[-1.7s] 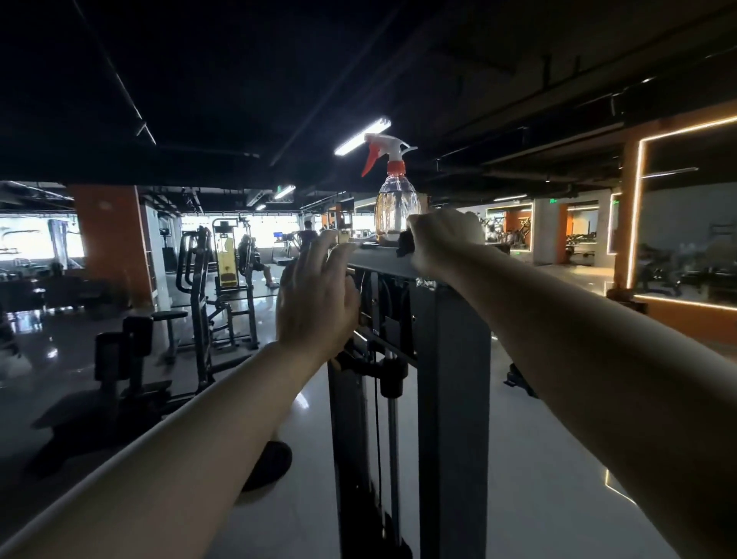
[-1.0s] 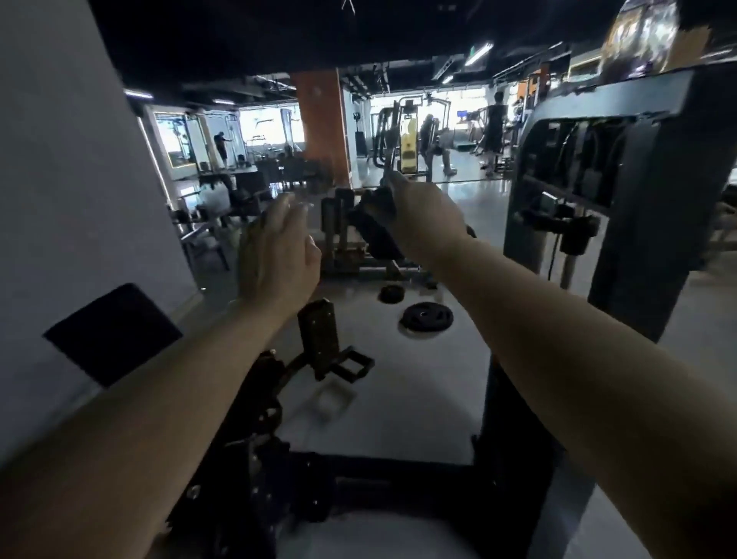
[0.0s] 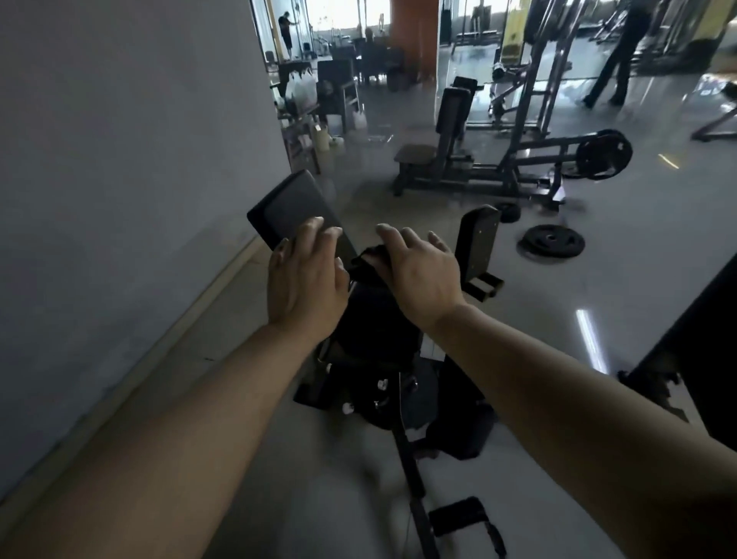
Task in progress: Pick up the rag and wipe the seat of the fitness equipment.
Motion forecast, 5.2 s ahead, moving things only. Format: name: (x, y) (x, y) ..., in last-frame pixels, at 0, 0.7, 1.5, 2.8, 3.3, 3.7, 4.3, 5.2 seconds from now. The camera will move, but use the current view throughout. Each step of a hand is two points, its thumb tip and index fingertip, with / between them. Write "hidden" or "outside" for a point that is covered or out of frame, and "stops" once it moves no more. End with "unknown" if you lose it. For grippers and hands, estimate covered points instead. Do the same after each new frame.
dark brown rag: (371, 265) (392, 267) (413, 267) (423, 265) (422, 298) (424, 267) (412, 262) (424, 269)
left hand: (332, 261)/(332, 231) (359, 265)/(362, 254) (388, 281)/(390, 273) (391, 286)/(394, 281) stops
right hand: (367, 251)/(383, 232) (382, 260)/(390, 262) (406, 265)/(412, 261) (409, 265)/(413, 257) (404, 298)/(405, 289) (410, 270)/(412, 262) (414, 253)/(414, 249) (407, 271)/(410, 263)

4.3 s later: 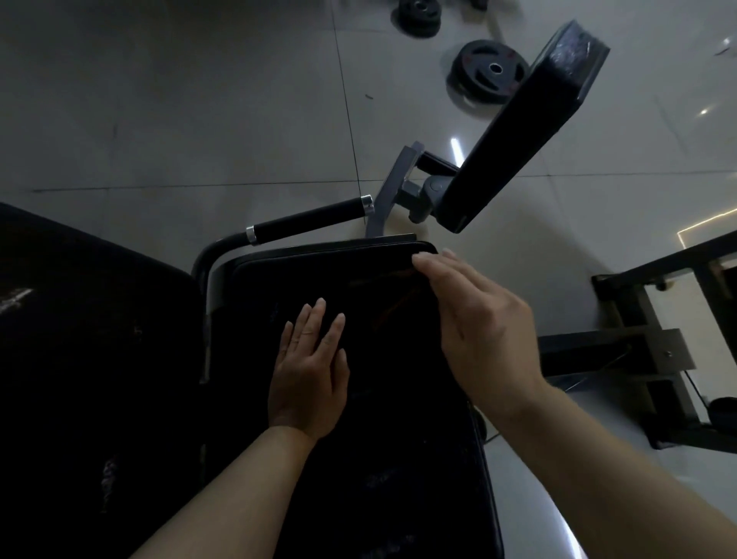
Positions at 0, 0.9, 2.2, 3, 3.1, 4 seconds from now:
dark brown rag: (424, 302) (411, 257) (427, 285) (427, 280) (427, 271) (458, 387)
left hand: (338, 346)/(338, 314) (329, 344)/(326, 310) (339, 344)/(332, 310) (349, 364)/(344, 331) (349, 364)/(344, 331) (354, 424)/(349, 380)
right hand: (437, 284)/(424, 256) (375, 285)/(369, 247) (393, 316)/(396, 277) (397, 305)/(402, 266) (395, 291)/(404, 251) (426, 414)/(459, 361)

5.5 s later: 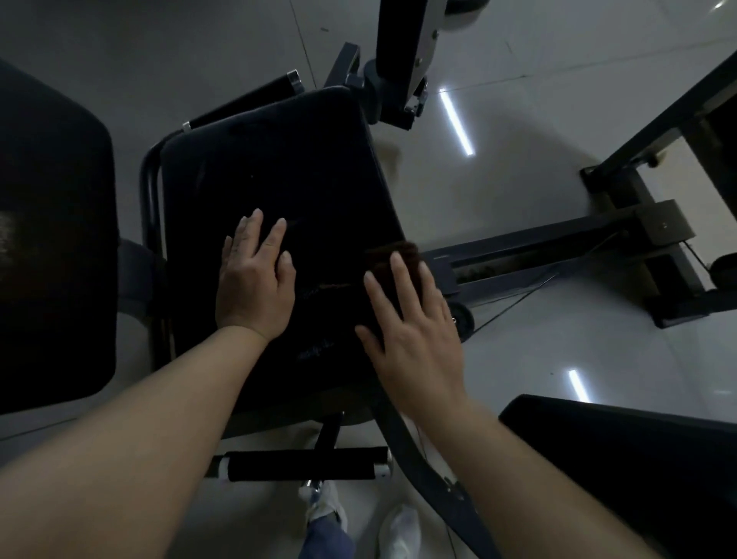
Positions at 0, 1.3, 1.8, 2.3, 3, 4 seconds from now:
dark brown rag: (394, 277) (260, 109) (288, 200) (262, 138) (298, 234) (300, 177)
left hand: (281, 251)/(277, 220) (256, 264)/(263, 252) (237, 213)/(233, 191) (229, 215)/(232, 194) (227, 210)/(234, 194) (249, 266)/(259, 251)
right hand: (362, 325)/(372, 277) (252, 135)/(250, 101) (280, 247)/(280, 213) (265, 186)/(242, 151) (285, 300)/(286, 257) (286, 225)/(286, 181)

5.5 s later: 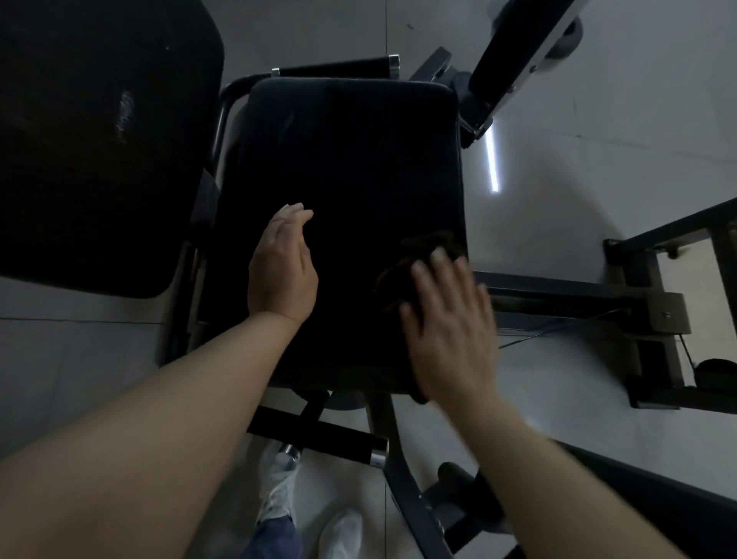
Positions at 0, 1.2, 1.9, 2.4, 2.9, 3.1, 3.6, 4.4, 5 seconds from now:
dark brown rag: (426, 277) (337, 231) (301, 85) (308, 71) (317, 81) (304, 72) (309, 84) (268, 95) (264, 95)
left hand: (296, 233)/(306, 211) (400, 267)/(354, 236) (338, 119)/(326, 100) (335, 79)/(325, 65) (337, 73)/(331, 78) (331, 85)/(321, 82) (325, 65)/(315, 74) (289, 101)/(252, 81) (291, 118)/(256, 81)
right hand: (403, 305)/(416, 263) (420, 160)/(435, 128) (373, 140)/(380, 124) (370, 148)/(371, 139) (367, 149)/(370, 133) stops

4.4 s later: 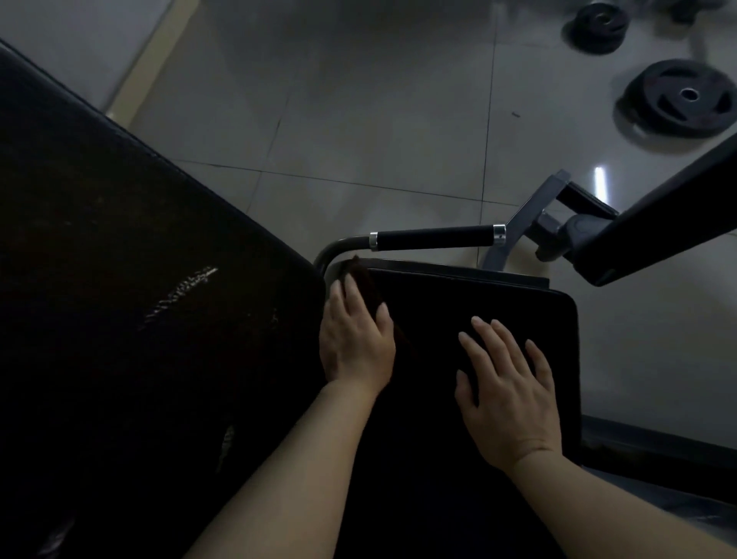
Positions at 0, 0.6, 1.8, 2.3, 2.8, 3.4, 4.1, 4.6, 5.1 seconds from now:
dark brown rag: (364, 293) (359, 300) (348, 370) (347, 340) (365, 337) (348, 390) (319, 474) (306, 508) (317, 432)
left hand: (383, 304)/(350, 275) (384, 324)/(354, 285) (369, 407)/(344, 359) (360, 352)/(335, 317) (384, 351)/(361, 311) (367, 420)/(340, 375) (350, 534)/(319, 477) outside/(308, 501) (332, 454)/(304, 414)
right hand: (461, 373)/(466, 337) (461, 372)/(466, 335) (424, 411)/(426, 377) (423, 440)/(430, 415) (422, 445)/(430, 416) (418, 443)/(429, 417) (378, 529)/(392, 476) (382, 520)/(390, 471) (391, 510)/(389, 466)

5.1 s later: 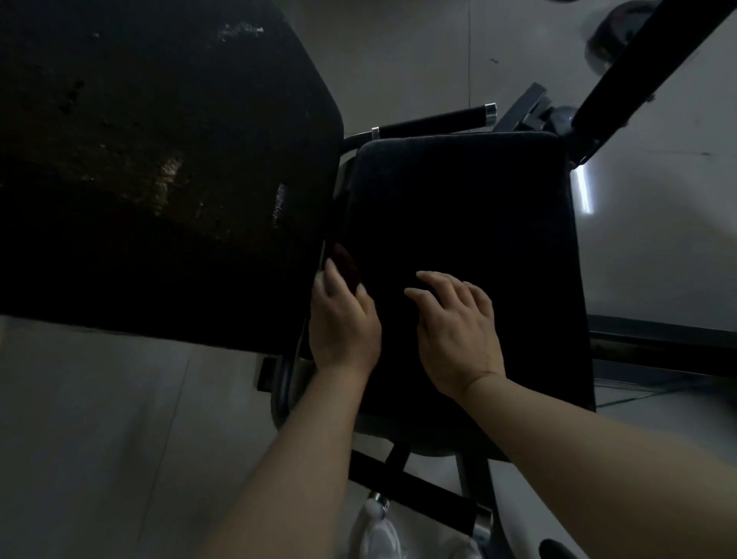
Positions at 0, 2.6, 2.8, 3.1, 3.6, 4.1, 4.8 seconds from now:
dark brown rag: (344, 270) hidden (456, 372) (518, 388) (508, 378) (571, 340) (556, 225)

